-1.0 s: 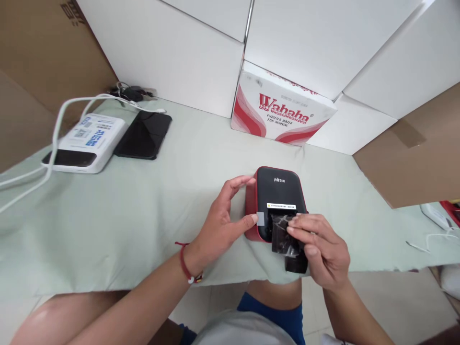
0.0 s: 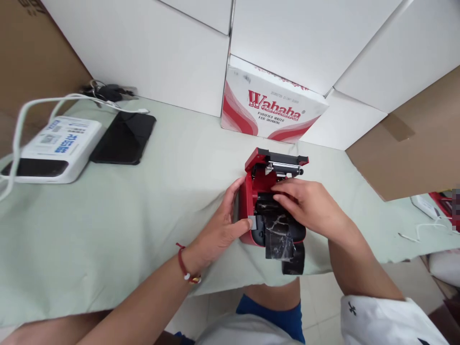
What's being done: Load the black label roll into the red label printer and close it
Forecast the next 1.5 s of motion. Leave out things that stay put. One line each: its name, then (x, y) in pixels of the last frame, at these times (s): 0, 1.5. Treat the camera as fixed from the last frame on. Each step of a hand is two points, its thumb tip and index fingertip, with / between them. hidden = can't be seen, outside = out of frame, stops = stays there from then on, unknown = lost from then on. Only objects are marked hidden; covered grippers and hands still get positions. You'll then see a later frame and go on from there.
thinner black label roll: (273, 209) (305, 225)
left hand: (257, 217)/(245, 177) (263, 183)/(256, 178)
right hand: (277, 196)/(269, 196) (301, 216)/(291, 211)

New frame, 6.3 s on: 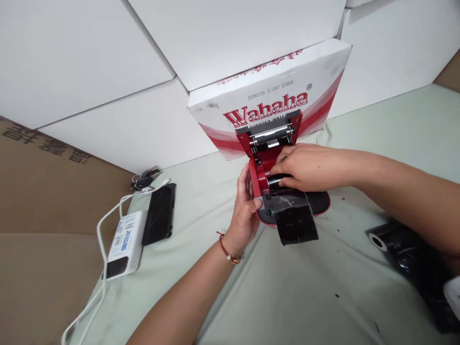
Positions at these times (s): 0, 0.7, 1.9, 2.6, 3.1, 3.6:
thicker black label roll: (298, 176) (334, 149) (352, 212) stops
thinner black label roll: (392, 240) (392, 240) (341, 203) (287, 187) (280, 167) (278, 167)

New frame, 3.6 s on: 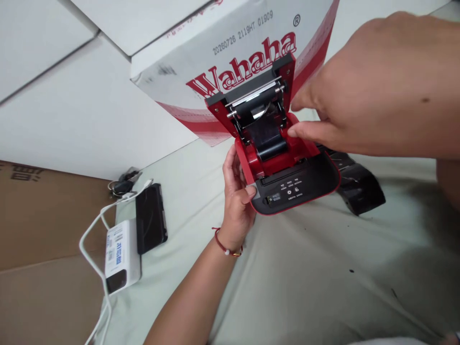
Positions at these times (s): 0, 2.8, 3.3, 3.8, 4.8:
thinner black label roll: (270, 144) (270, 144) (276, 156) (282, 172) hidden
left hand: (255, 183)/(241, 143) (243, 191)/(246, 158) (254, 183)/(214, 140) (258, 186)/(228, 142) (255, 186)/(237, 145)

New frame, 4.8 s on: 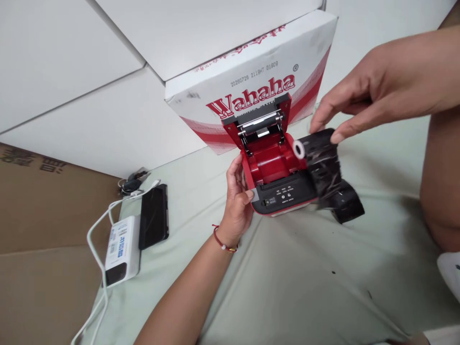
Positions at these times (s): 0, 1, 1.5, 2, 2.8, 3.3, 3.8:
thicker black label roll: (346, 203) (351, 169) (277, 169) (279, 174) (283, 182) stops
left hand: (255, 191)/(242, 156) (254, 190)/(243, 157) (253, 190)/(243, 156) (253, 189)/(242, 157) (249, 191)/(230, 153) (235, 187)/(252, 172) (254, 192)/(237, 157)

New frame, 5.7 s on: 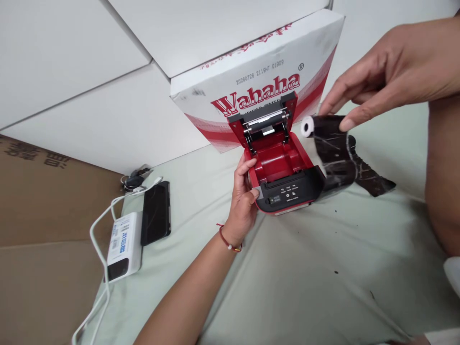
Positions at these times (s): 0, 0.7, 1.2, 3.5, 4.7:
thicker black label roll: (325, 129) (344, 196) stops
thinner black label roll: (367, 174) (342, 149) (302, 158) (288, 201) (328, 117)
left hand: (259, 190)/(253, 162) (259, 190)/(254, 162) (256, 189)/(254, 163) (259, 199)/(222, 147) (257, 193)/(250, 159)
right hand: (338, 123)/(317, 112) (345, 142)/(335, 142) (296, 150)/(287, 148) (292, 189)/(299, 196) (342, 101)/(326, 110)

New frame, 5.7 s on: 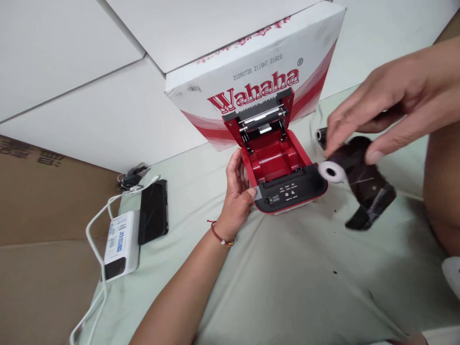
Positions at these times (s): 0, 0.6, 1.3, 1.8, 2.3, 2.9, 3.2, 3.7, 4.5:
thicker black label roll: (346, 165) (279, 169) (282, 173) (298, 190) (298, 190) (298, 190) (298, 190) (288, 179) (328, 114)
left hand: (255, 193)/(239, 151) (255, 193)/(243, 151) (256, 193)/(245, 152) (255, 194)/(231, 148) (250, 198)/(252, 166) (254, 193)/(255, 170) (254, 193)/(227, 148) (256, 193)/(238, 151) (256, 194)/(249, 156)
right hand: (331, 117)/(320, 129) (285, 163)/(283, 167) (278, 168)/(271, 177) (264, 119)/(255, 100) unknown

